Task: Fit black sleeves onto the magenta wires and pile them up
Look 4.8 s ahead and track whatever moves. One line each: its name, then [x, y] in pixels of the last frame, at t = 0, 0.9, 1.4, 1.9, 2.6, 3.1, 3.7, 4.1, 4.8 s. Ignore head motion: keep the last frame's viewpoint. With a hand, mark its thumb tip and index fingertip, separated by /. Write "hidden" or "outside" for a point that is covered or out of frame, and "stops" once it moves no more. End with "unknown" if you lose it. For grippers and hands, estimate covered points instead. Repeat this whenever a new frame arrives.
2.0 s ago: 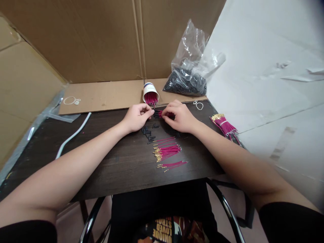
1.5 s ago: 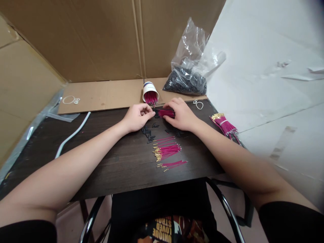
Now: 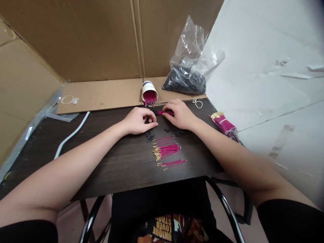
magenta wire with gold tip: [164, 138] [161, 139] [158, 139] [164, 129] [165, 123] [165, 123] [163, 119] [162, 117] [161, 116]
small black sleeve: hidden hidden hidden hidden [156, 124] [156, 124] [157, 121] [157, 118] [158, 117]
left hand: [158, 125]/[154, 124] [156, 126]/[156, 127] [157, 127]/[155, 128] [155, 124]/[155, 125] [154, 125]/[154, 125] [154, 125]/[155, 125] [156, 123]/[156, 123] [157, 118]/[156, 118] [157, 118]/[157, 117]
right hand: [163, 114]/[163, 113] [165, 141]/[168, 141] [166, 141]/[167, 147] [169, 127]/[170, 129] [173, 122]/[169, 126] [172, 122]/[168, 125] [168, 119]/[165, 122] [166, 117]/[164, 119] [164, 116]/[162, 118]

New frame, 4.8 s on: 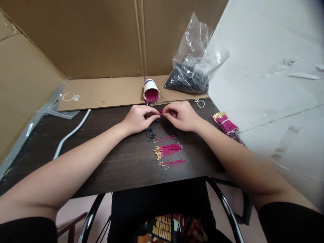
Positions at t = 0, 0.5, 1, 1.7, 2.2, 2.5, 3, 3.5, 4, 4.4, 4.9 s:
magenta wire with gold tip: [166, 138] [166, 138] [166, 138] [166, 138] [162, 140] [159, 142] [161, 126] [165, 114] [165, 115] [163, 114] [162, 114]
left hand: [159, 117]/[159, 116] [149, 119]/[151, 116] [151, 120]/[151, 118] [153, 119]/[152, 120] [154, 115]/[153, 116] [156, 116]/[156, 117] [155, 114]/[157, 114] [156, 114]/[157, 115] [158, 115]/[158, 115] stops
right hand: [165, 115]/[163, 117] [166, 114]/[165, 116] [165, 115]/[164, 116] [165, 114]/[169, 111] [163, 136]/[165, 139] [161, 139]/[165, 142] [165, 125]/[163, 126] [170, 116]/[169, 117] [169, 115]/[168, 117] [168, 115]/[166, 117] [166, 114]/[164, 117]

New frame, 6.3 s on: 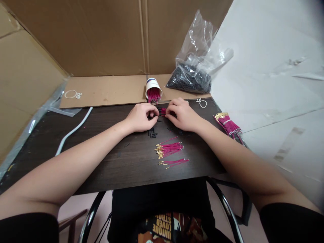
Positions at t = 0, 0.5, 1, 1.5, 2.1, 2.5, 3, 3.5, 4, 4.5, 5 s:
magenta wire with gold tip: [172, 138] [172, 138] [172, 138] [172, 138] [172, 138] [172, 138] [167, 140] [164, 115] [165, 112] stops
small black sleeve: hidden hidden hidden hidden hidden [159, 119] [159, 112] stops
left hand: [156, 118]/[157, 117] [158, 116]/[160, 117] [159, 116]/[160, 117] [156, 116]/[155, 116] [156, 121]/[156, 122] [156, 119]/[155, 121] [157, 113]/[157, 114] [159, 111]/[159, 111] [159, 109]/[157, 111] [160, 110]/[159, 111] [161, 111]/[160, 111]
right hand: [166, 115]/[168, 117] [166, 115]/[166, 117] [166, 115]/[167, 117] [166, 114]/[168, 115] [166, 113]/[165, 109] [168, 116]/[170, 117] [166, 141]/[168, 144] [168, 115]/[165, 116] [169, 113]/[167, 114] stops

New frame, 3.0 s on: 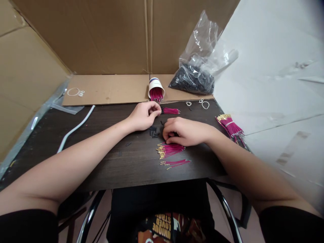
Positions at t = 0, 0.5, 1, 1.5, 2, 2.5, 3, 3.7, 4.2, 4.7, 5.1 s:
magenta wire with gold tip: [169, 140] [166, 115] [168, 112] [168, 112] [166, 112] [166, 112] [165, 112] [166, 114] hidden hidden hidden
left hand: [160, 112]/[159, 114] [161, 110]/[161, 110] [161, 109]/[159, 110] [163, 110]/[161, 110] [164, 111]/[163, 111] [164, 110]/[163, 111] [164, 113]/[163, 112] [155, 114]/[155, 109] [161, 123]/[162, 122] [162, 122]/[161, 122] [161, 119]/[160, 121]
right hand: [168, 142]/[170, 144] [171, 115]/[168, 116] [171, 113]/[170, 115] [171, 113]/[169, 115] [169, 113]/[167, 116] [168, 113]/[167, 115] [168, 113]/[167, 116] [168, 114]/[168, 115] [167, 113]/[170, 106] [171, 143]/[176, 141] [171, 151]/[173, 151]

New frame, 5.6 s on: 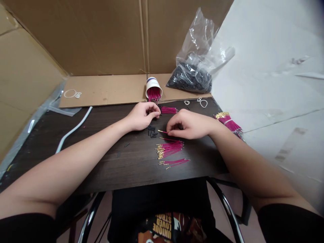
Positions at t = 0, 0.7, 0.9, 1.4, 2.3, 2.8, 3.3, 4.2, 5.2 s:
magenta wire with gold tip: [166, 132] [169, 116] [169, 116] [167, 116] [165, 116] [165, 115] [166, 113] hidden hidden
magenta wire with gold tip: [171, 140] [173, 135] [173, 135] [173, 135] [173, 135] [173, 135] [173, 135] [166, 134] [168, 114]
left hand: [160, 114]/[159, 115] [159, 113]/[159, 113] [159, 113]/[159, 113] [161, 115]/[160, 115] [161, 114]/[160, 115] [155, 106]/[154, 107] [158, 115]/[157, 114] [158, 132]/[157, 131] [163, 129]/[161, 131]
right hand: [171, 134]/[172, 138] [174, 120]/[175, 122] [174, 120]/[175, 123] [171, 120]/[172, 122] [169, 118]/[169, 121] [168, 116]/[167, 117] [167, 113]/[168, 107] [168, 132]/[170, 136] [169, 111]/[167, 115]

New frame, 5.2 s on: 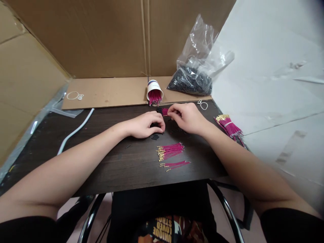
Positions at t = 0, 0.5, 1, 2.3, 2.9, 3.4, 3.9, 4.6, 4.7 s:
small black sleeve: [163, 132] [162, 114] [162, 114] [162, 115] [160, 113] hidden hidden hidden hidden
left hand: [163, 131]/[162, 133] [163, 116]/[161, 113] [163, 117]/[160, 113] [164, 118]/[160, 114] [161, 118]/[158, 110] [160, 122]/[158, 119] [163, 125]/[160, 124] [160, 121]/[161, 121] [160, 121]/[162, 120]
right hand: [169, 114]/[168, 117] [171, 115]/[170, 112] [171, 117]/[170, 114] [168, 117]/[167, 117] [170, 114]/[170, 115] [171, 113]/[171, 114] [172, 121]/[171, 121] stops

